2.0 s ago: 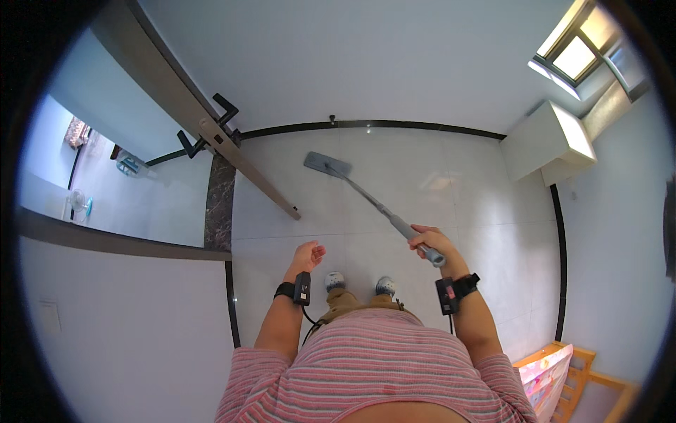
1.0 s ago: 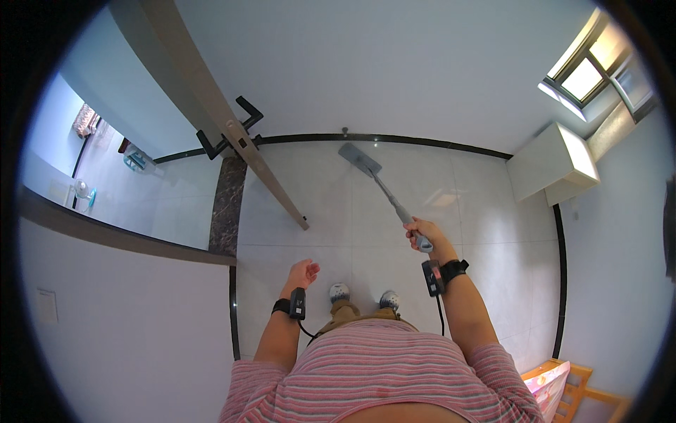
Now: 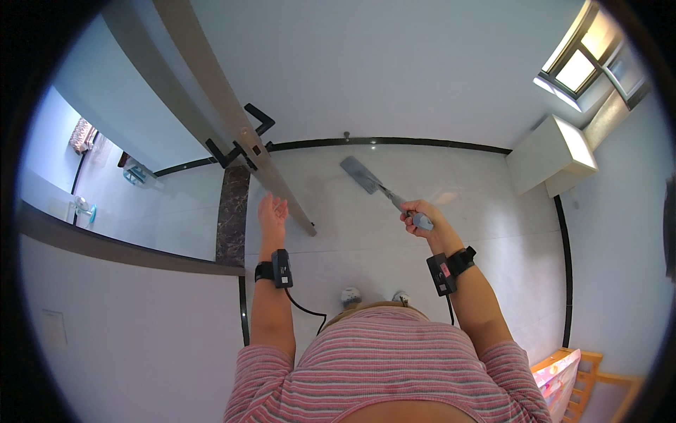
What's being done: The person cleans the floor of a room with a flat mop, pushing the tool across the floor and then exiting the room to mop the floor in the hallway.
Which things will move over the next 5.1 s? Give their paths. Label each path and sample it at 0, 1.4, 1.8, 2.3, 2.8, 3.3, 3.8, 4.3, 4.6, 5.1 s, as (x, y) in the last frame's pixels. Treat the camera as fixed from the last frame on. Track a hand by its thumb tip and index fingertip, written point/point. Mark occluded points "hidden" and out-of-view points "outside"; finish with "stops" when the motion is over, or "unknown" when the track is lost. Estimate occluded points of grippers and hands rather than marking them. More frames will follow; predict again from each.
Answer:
gray flat mop: (387, 191) (361, 145) (365, 150) (385, 151) (404, 151) (394, 139) (395, 138) (395, 136) (391, 130) (366, 127)
brown door with black handle: (227, 122) (222, 128) (224, 107) (230, 84) (242, 60) (254, 53) (260, 46) stops
left hand: (270, 197)/(273, 197) (234, 159)/(248, 158) (235, 150)/(243, 150) (265, 122)/(268, 127) (306, 89)/(308, 95) (324, 70)/(324, 77) (332, 60)/(334, 66) (336, 58)/(341, 65) (338, 68)/(343, 71) (313, 71)/(321, 74)
right hand: (407, 207)/(408, 211) (384, 140)/(382, 148) (384, 148)/(385, 153) (414, 154)/(409, 155) (436, 161)/(431, 162) (420, 146)/(414, 148) (417, 147)/(412, 150) (417, 145)/(411, 147) (411, 136)/(405, 138) (359, 125)/(358, 128)

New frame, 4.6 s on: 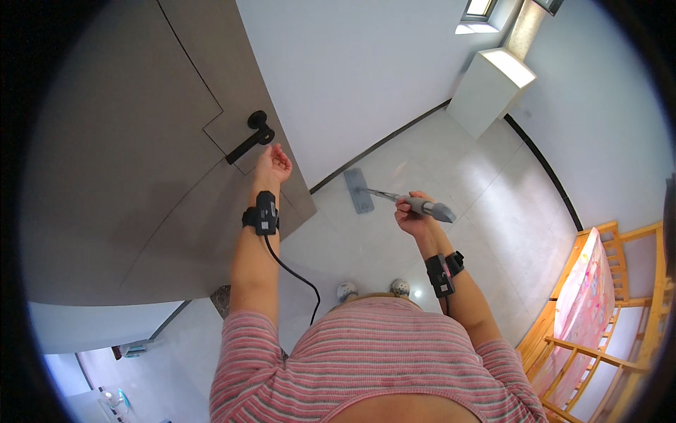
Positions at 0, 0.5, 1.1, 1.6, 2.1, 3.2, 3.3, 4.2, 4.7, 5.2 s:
gray flat mop: (389, 196) (350, 201) (303, 210) (313, 181) (327, 155) (318, 167) (319, 166) (351, 135) (357, 148) (340, 149)
left hand: (269, 146)/(278, 146) (253, 178)/(264, 176) (207, 208)/(226, 200) (245, 173)/(263, 167) (279, 137)/(290, 143) (262, 138)/(269, 151) (262, 139)/(269, 152) (315, 114)/(317, 123) (313, 109)/(316, 121) (281, 119)/(288, 129)
right hand: (414, 192)/(409, 198) (341, 204)/(341, 207) (279, 227)/(280, 220) (298, 192)/(301, 183) (297, 173)/(299, 170) (300, 168)/(300, 173) (299, 168)/(300, 172) (332, 141)/(335, 146) (340, 149)/(340, 154) (315, 156)/(316, 161)

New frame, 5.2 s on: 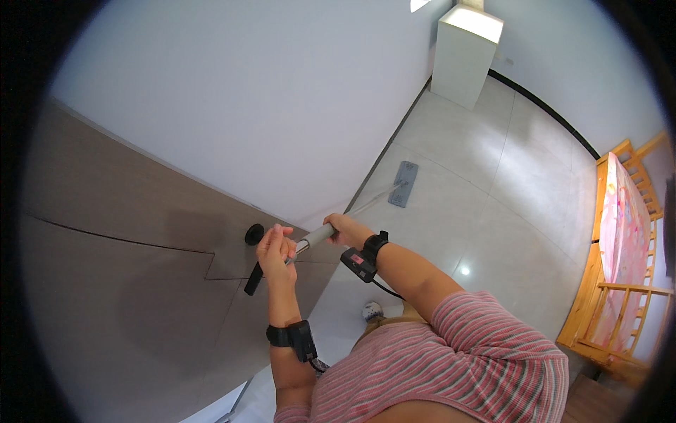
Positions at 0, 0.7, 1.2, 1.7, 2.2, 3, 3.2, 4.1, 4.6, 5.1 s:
gray flat mop: (353, 214) (356, 211) (374, 220) (384, 221) (431, 219) (414, 271) (429, 262) (433, 353) (431, 334) (372, 354)
left hand: (276, 226)/(289, 234) (290, 223)/(302, 232) (298, 202)/(306, 211) (321, 197)/(331, 206) (275, 218)/(287, 218) (321, 238)/(330, 241) (326, 244)/(334, 248) (338, 293)/(345, 294) (305, 320)/(312, 320) (270, 320)/(276, 321)
right hand: (325, 220)/(329, 224) (328, 214)/(330, 217) (346, 211)/(347, 213) (367, 209)/(366, 212) (419, 215)/(420, 219) (397, 281)/(398, 285) (410, 277)/(411, 281) (440, 366)/(435, 361) (425, 349)/(425, 351) (360, 371)/(360, 373)

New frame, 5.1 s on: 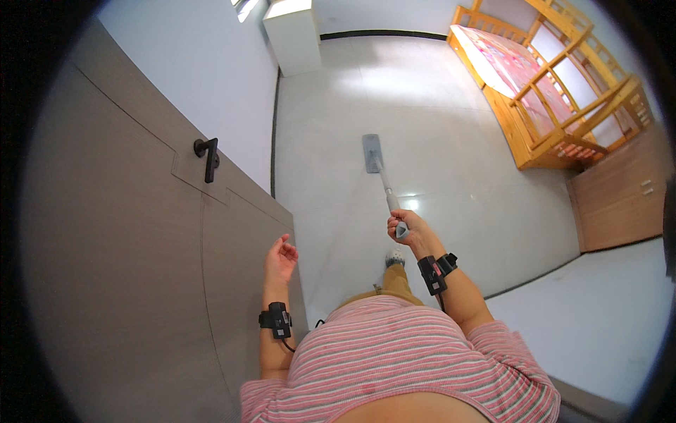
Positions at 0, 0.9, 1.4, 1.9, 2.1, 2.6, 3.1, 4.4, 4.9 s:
gray flat mop: (386, 183) (401, 220) (448, 276) (467, 292) (461, 271) (434, 278) (406, 253) (411, 274) (387, 305)
left hand: (281, 240)/(287, 237) (300, 266)/(307, 263) (344, 283)/(350, 281) (365, 286)/(371, 284) (350, 292)/(353, 289) (343, 294)/(348, 291) (320, 299)/(326, 296) (326, 357)/(330, 354) (309, 364)/(315, 361)
right hand: (393, 212)/(395, 215) (431, 243)/(428, 253) (476, 311)/(472, 317) (487, 321)/(482, 326) (478, 299)/(477, 303) (448, 317)/(447, 315) (422, 288)/(422, 289) (432, 304)/(429, 297) (409, 336)/(409, 335)

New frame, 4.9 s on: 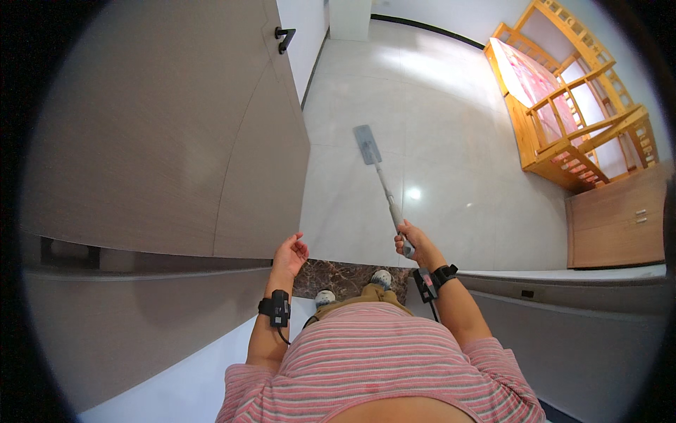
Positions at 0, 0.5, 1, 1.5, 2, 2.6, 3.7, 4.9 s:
gray flat mop: (386, 187) (353, 210) (355, 221) (395, 273) (409, 268) (420, 321) (420, 312) (408, 310)
left hand: (294, 236)/(300, 235) (284, 240)/(290, 239) (271, 256)/(278, 256) (313, 260)/(319, 262) (313, 285)/(319, 285) (359, 296)/(365, 298) (311, 325)/(316, 325) (262, 350)/(269, 349)
right hand: (400, 226)/(400, 228) (385, 250)/(384, 255) (385, 263)/(384, 271) (417, 334)/(412, 329) (421, 312)/(416, 315) (438, 374)/(432, 376) (436, 352)/(431, 354) (412, 349)/(411, 349)

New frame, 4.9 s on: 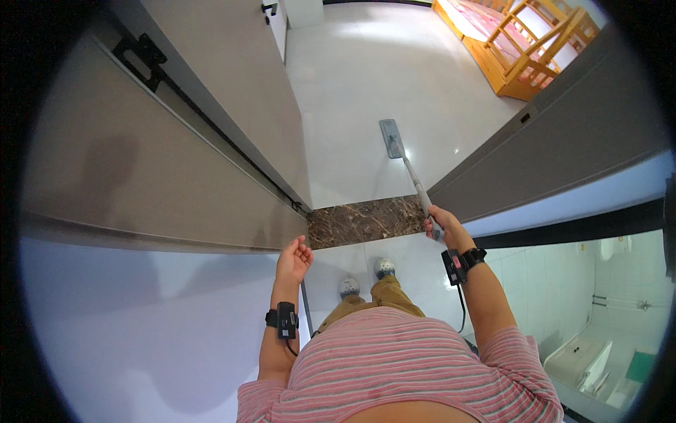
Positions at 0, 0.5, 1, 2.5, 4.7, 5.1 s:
gray flat mop: (411, 172) (364, 178) (329, 197) (314, 229) (350, 192) (387, 206)
left hand: (296, 240)/(302, 239) (285, 248)/(290, 246) (290, 242)/(294, 239) (296, 244)/(301, 242) (301, 251)/(306, 250) (312, 249)/(318, 249)
right hand: (428, 209)/(428, 212) (375, 212)/(378, 213) (355, 224)/(356, 230) (331, 244)/(332, 250) (370, 215)/(372, 219) (399, 236)/(400, 242)

